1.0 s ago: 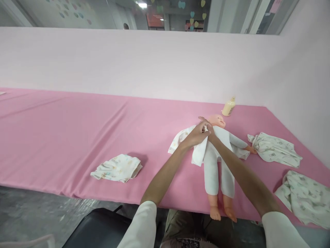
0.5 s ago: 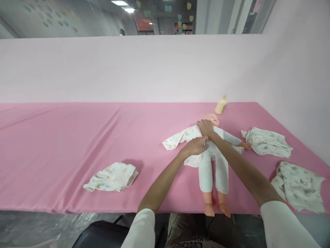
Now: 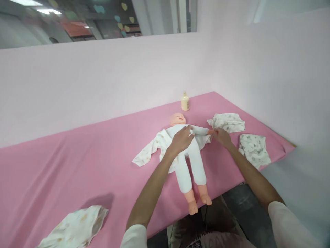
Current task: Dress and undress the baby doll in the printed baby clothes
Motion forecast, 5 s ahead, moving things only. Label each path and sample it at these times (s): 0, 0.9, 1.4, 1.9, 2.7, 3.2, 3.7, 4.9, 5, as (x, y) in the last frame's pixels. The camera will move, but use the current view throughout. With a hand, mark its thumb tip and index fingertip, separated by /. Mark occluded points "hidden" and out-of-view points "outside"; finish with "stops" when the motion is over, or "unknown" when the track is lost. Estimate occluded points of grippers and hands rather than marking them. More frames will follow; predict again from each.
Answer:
white printed long-sleeved baby shirt: (173, 143) (181, 138) (180, 138) (179, 138) (177, 138) stops
left hand: (192, 134)/(193, 130) (200, 127)/(200, 121) (199, 126)/(200, 121) (200, 127)/(200, 122) (202, 121)/(198, 119) (198, 119)/(193, 119) (199, 120)/(195, 114) (198, 128)/(196, 126) unknown

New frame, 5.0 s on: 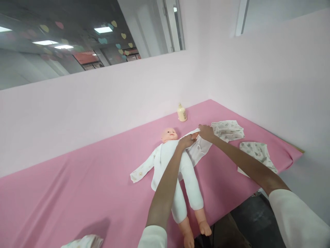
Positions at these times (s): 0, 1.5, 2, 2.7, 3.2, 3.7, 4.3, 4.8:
white printed long-sleeved baby shirt: (173, 152) (175, 157) stops
right hand: (201, 131)/(199, 130) (193, 158)/(194, 152) (185, 150)/(180, 149) (193, 167)/(189, 166) (177, 147)/(180, 145) (176, 136)/(176, 139) (178, 141)/(178, 143) (175, 140)/(176, 142)

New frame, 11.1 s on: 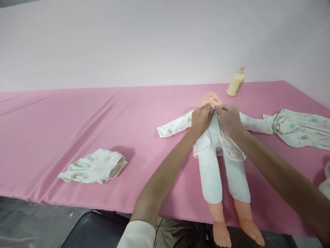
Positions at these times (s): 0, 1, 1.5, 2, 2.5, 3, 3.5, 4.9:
left hand: (213, 109)/(211, 111) (211, 106)/(212, 109) (207, 109)/(208, 105) (206, 110)/(208, 104) (209, 109)/(209, 104) (210, 110)/(209, 105) (207, 110)/(208, 105) (204, 114)/(201, 114)
right hand: (216, 109)/(213, 111) (216, 112)/(207, 113) (215, 112)/(208, 108) (213, 113)/(209, 110) (216, 114)/(209, 111) (217, 114)/(209, 108) (215, 114)/(209, 112) (227, 118)/(226, 121)

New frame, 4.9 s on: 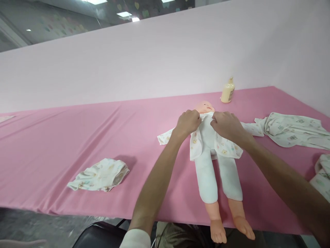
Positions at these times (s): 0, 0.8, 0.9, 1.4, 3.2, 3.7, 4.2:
left hand: (197, 121)/(194, 122) (204, 118)/(203, 123) (204, 119)/(206, 124) (206, 121)/(206, 125) (205, 119)/(207, 122) (204, 117)/(207, 120) (205, 120)/(208, 120)
right hand: (218, 123)/(217, 126) (213, 120)/(219, 120) (213, 120)/(219, 120) (213, 121)/(216, 121) (210, 118)/(215, 120) stops

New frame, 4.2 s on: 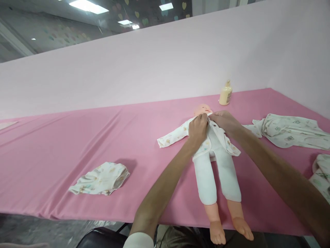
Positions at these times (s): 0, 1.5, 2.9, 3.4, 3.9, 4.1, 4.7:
left hand: (203, 122)/(207, 122) (204, 120)/(201, 116) (199, 128)/(193, 128) (202, 133)/(205, 137) (199, 133)/(203, 136) (201, 134)/(204, 133) (206, 139)/(207, 133)
right hand: (210, 120)/(213, 123) (205, 122)/(204, 121) (202, 134)/(207, 134) (207, 131)/(207, 133) unknown

